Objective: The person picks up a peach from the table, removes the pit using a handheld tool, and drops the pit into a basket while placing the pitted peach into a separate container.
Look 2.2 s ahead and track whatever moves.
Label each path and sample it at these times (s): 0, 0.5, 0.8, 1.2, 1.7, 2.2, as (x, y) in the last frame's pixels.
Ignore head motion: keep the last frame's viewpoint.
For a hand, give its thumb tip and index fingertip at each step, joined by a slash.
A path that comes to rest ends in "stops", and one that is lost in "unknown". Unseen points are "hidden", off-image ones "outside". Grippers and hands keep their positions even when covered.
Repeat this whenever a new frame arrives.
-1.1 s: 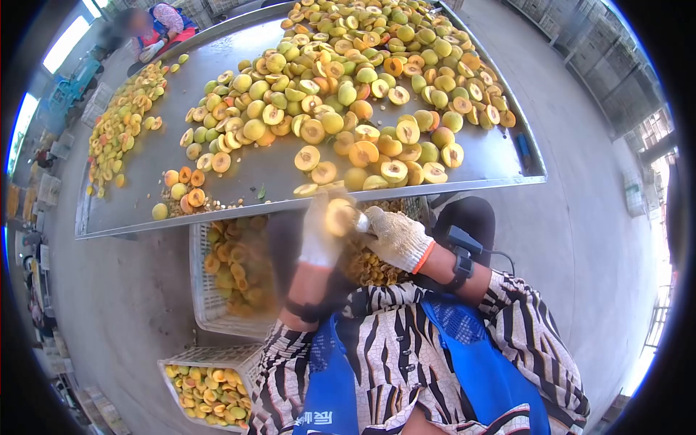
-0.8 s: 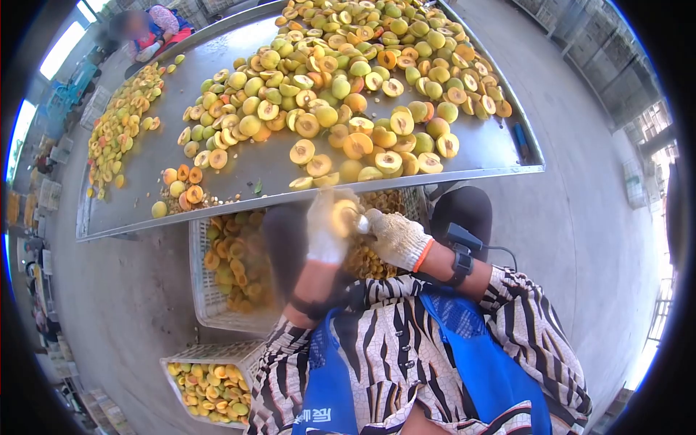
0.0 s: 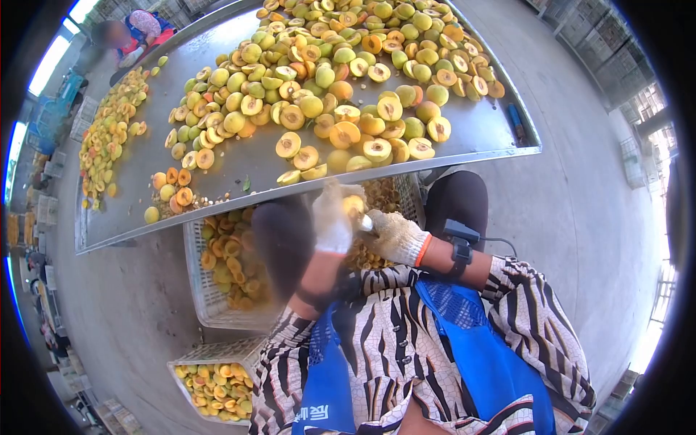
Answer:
yellow peach half: (352, 207) (345, 203) (356, 205) (351, 214) (261, 215) hidden
metal pitting tool: (367, 223) (355, 220) (364, 224) (360, 232) (373, 225) (384, 201)
left hand: (327, 179)/(356, 192) (327, 180)/(347, 183) (336, 177)/(362, 192) (325, 182)/(353, 186) (238, 201)/(245, 193) (295, 147)/(279, 131)
right hand: (365, 240)/(365, 227) (351, 232)/(349, 223) (366, 235)/(366, 227) (359, 258)/(360, 258) (369, 241)/(370, 234) (381, 216)/(382, 216)

